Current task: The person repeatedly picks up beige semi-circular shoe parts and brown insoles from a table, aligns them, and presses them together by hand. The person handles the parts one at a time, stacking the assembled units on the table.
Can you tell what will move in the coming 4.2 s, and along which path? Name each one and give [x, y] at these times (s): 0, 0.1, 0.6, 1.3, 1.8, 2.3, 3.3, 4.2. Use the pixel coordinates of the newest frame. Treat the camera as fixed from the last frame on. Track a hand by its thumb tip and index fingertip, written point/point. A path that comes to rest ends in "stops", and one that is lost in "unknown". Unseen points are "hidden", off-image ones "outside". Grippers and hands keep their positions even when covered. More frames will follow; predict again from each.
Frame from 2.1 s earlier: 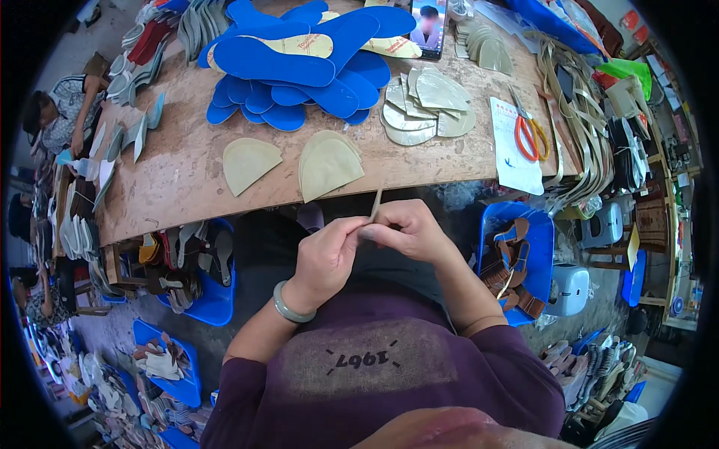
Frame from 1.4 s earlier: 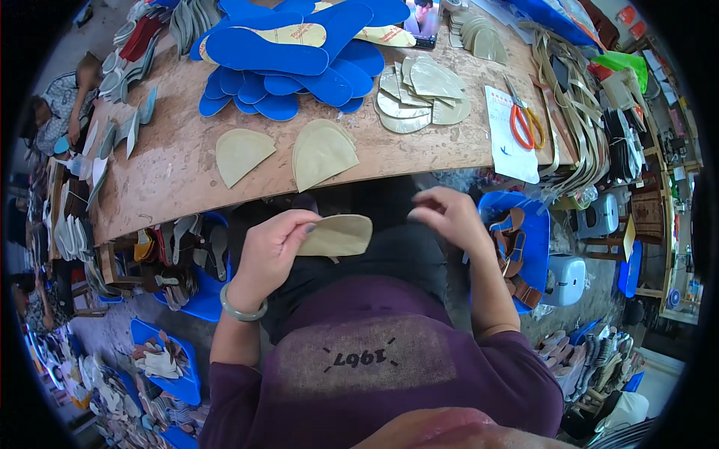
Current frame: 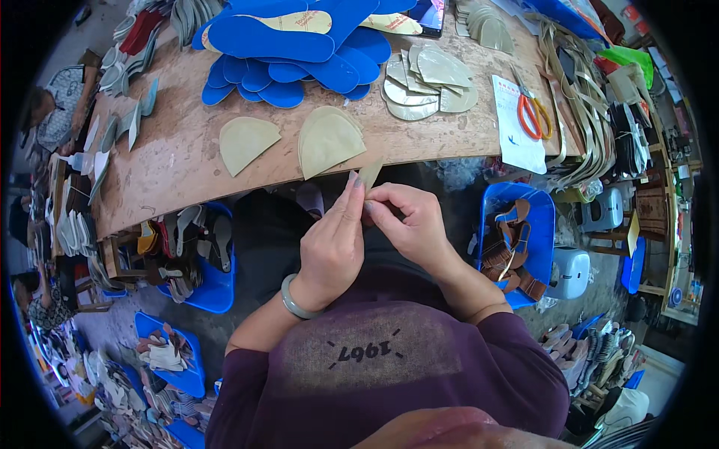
beige semi-circular shoe part with brown backing: [367, 180] [372, 181] [370, 181] [376, 190] [368, 178] [374, 185] [375, 189] [354, 195]
left hand: [353, 215]/[358, 178] [355, 217]/[360, 179] [355, 214]/[359, 176] [352, 208]/[357, 195] [353, 213]/[360, 183] [355, 216]/[363, 187] [353, 208]/[357, 193] [343, 195]/[347, 191]
right hand: [369, 204]/[364, 200] [372, 204]/[368, 203] [371, 204]/[365, 200] [370, 213]/[367, 209] [372, 202]/[364, 196] [373, 209]/[369, 206] [369, 211]/[364, 206] [354, 208]/[353, 169]

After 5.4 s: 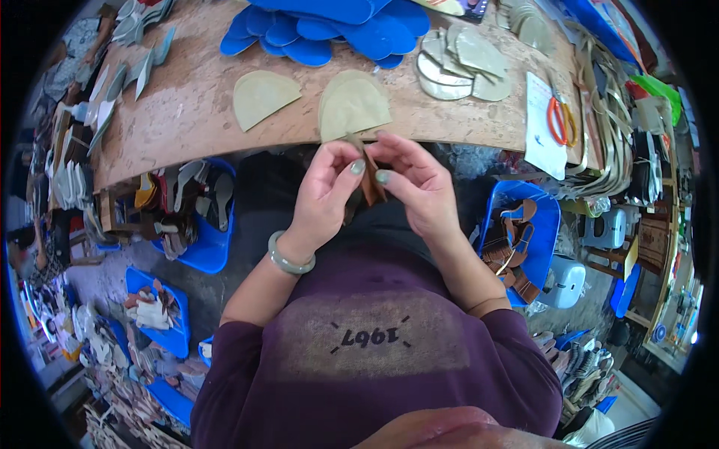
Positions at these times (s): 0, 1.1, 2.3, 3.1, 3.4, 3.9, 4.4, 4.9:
beige semi-circular shoe part with brown backing: [367, 174] [362, 179] [413, 126] [362, 127] [374, 153] [371, 152] [375, 160] [367, 131]
left hand: [358, 166]/[356, 157] [362, 185]/[362, 160] [353, 113]/[365, 104] [329, 124]/[330, 97] [362, 123]/[366, 105] [361, 139]/[374, 119] [369, 146]/[376, 127] [340, 119]/[348, 116]
right hand: [381, 178]/[377, 137] [388, 193]/[378, 179] [437, 127]/[443, 108] [394, 116]/[394, 78] [386, 120]/[387, 83] [386, 131]/[371, 125] [387, 135]/[376, 132] [389, 141]/[377, 139]

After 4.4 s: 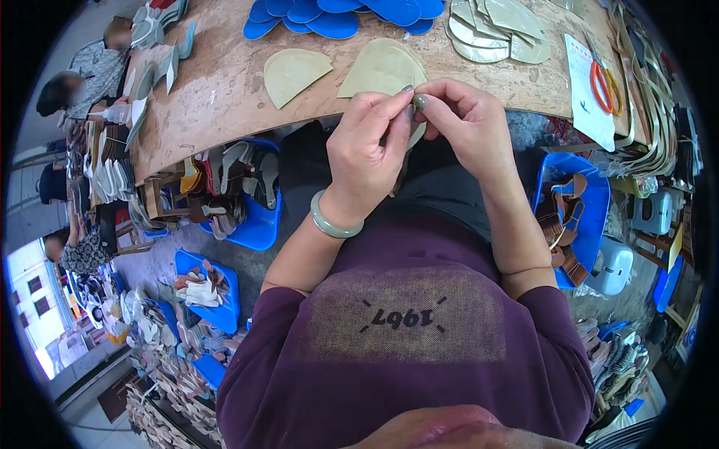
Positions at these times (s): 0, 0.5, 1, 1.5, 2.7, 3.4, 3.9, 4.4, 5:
beige semi-circular shoe part with brown backing: [415, 128] [402, 98] [384, 100] [342, 89] [290, 137] [357, 153] [353, 147] [283, 71] [283, 71]
clear plastic film: hidden [414, 98] [418, 131] [362, 104] [456, 182] hidden hidden hidden hidden
left hand: [405, 112]/[409, 92] [370, 86]/[380, 84] [338, 72]/[347, 69] [295, 68]/[296, 65] [272, 105]/[271, 96] [349, 147]/[351, 140] [328, 141]/[332, 136] [255, 77]/[238, 70] [412, 102]/[428, 97]
right hand: [422, 100]/[411, 98] [425, 106]/[413, 105] [440, 155]/[441, 168] [482, 150]/[496, 147] [473, 180]/[488, 186] [384, 139]/[380, 116] [366, 131]/[366, 125] [478, 29]/[483, 17] [510, 25]/[506, 20]

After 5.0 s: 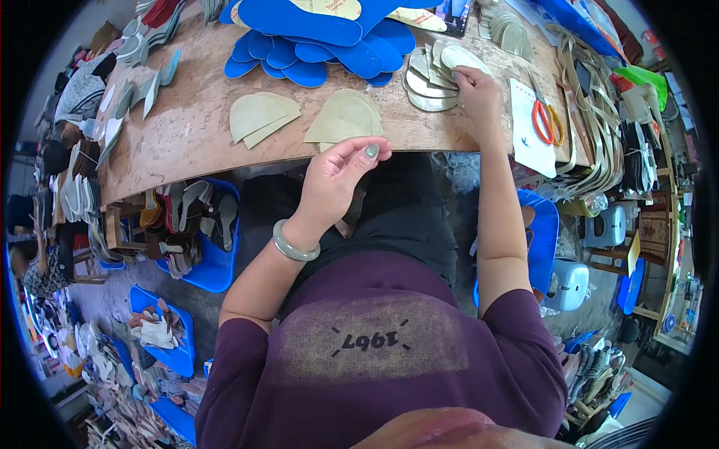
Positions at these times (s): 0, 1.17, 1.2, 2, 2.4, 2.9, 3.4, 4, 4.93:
beige semi-circular shoe part: [464, 61] [387, 135] [388, 136] [407, 159] [396, 166] [289, 151] [374, 148] [372, 144] [369, 150]
left hand: [371, 148]/[384, 143] [378, 176]/[387, 130] [379, 176]/[388, 130] [388, 182]/[397, 154] [382, 174]/[389, 154] [248, 142]/[250, 130] [357, 170]/[343, 141] [369, 189]/[363, 147] [361, 199]/[358, 163]
right hand: [460, 75]/[458, 70] [394, 170]/[389, 162] [395, 171]/[389, 163] [400, 184]/[395, 180] [382, 180]/[385, 184] [442, 188]/[452, 197] [392, 155]/[404, 159] [379, 171]/[382, 160] [381, 172]/[372, 167]

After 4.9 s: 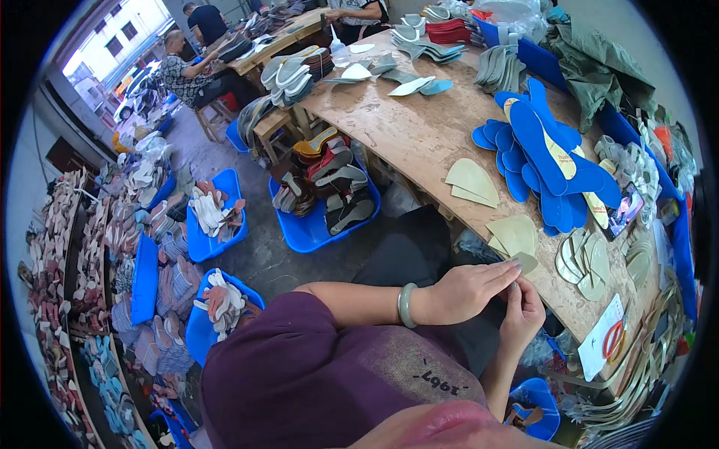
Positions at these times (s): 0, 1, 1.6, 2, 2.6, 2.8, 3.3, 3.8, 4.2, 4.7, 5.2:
beige semi-circular shoe part: [521, 265] [507, 264] [502, 266] [501, 271] [473, 272] [493, 261] [468, 243] [427, 186] [474, 278] [472, 235] [472, 252]
clear plastic film: hidden hidden hidden hidden [484, 275] [483, 276] [480, 278] [501, 315] hidden hidden hidden
left hand: [496, 287]/[517, 265] [497, 258]/[506, 258] [474, 278]/[493, 264] [475, 273]/[490, 267] [474, 258]/[481, 259] [477, 264]/[486, 259] [459, 212]/[469, 214] [410, 160]/[414, 161] [482, 252]/[485, 246] [475, 249]/[470, 242] [474, 251]/[472, 242]
right hand: [515, 283]/[511, 277] [501, 274]/[501, 273] [486, 277]/[487, 280] [487, 283]/[488, 285] [477, 286]/[479, 290] [471, 280]/[475, 284] [480, 285]/[478, 298] [500, 324]/[504, 336] [486, 288]/[486, 273] [476, 264]/[477, 243] [472, 267]/[478, 251]

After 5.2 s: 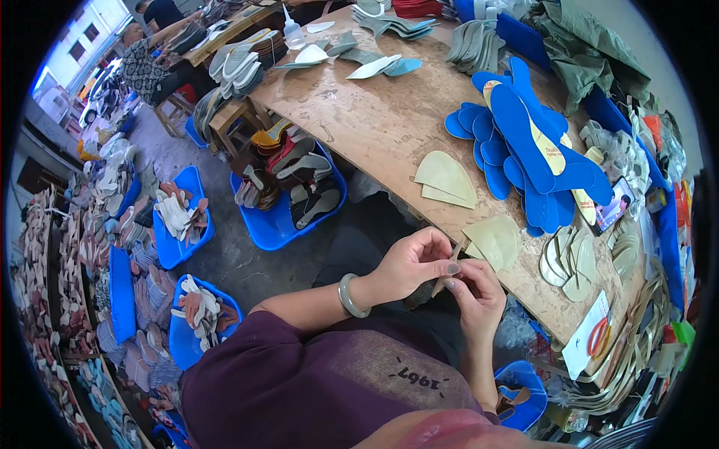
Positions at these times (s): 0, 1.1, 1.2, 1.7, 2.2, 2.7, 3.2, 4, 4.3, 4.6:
beige semi-circular shoe part: [448, 267] [456, 267] [455, 268] [453, 264] [463, 264] [464, 259] [465, 259] [463, 260] [491, 265] [544, 292]
left hand: [451, 267]/[449, 255] [452, 272]/[453, 262] [452, 272]/[452, 262] [452, 269]/[447, 260] [452, 270]/[457, 258] [453, 266]/[458, 255] [453, 267]/[459, 257] [452, 261]/[456, 255] [474, 260]/[478, 249] [527, 279]/[530, 272]
right hand: [449, 282]/[455, 266] [440, 288]/[463, 269] [441, 287]/[463, 269] [449, 283]/[456, 270] [457, 275]/[458, 270] [456, 272]/[466, 259] [458, 273]/[469, 260] [458, 271]/[473, 257] [490, 289]/[508, 279] [534, 315]/[554, 309]

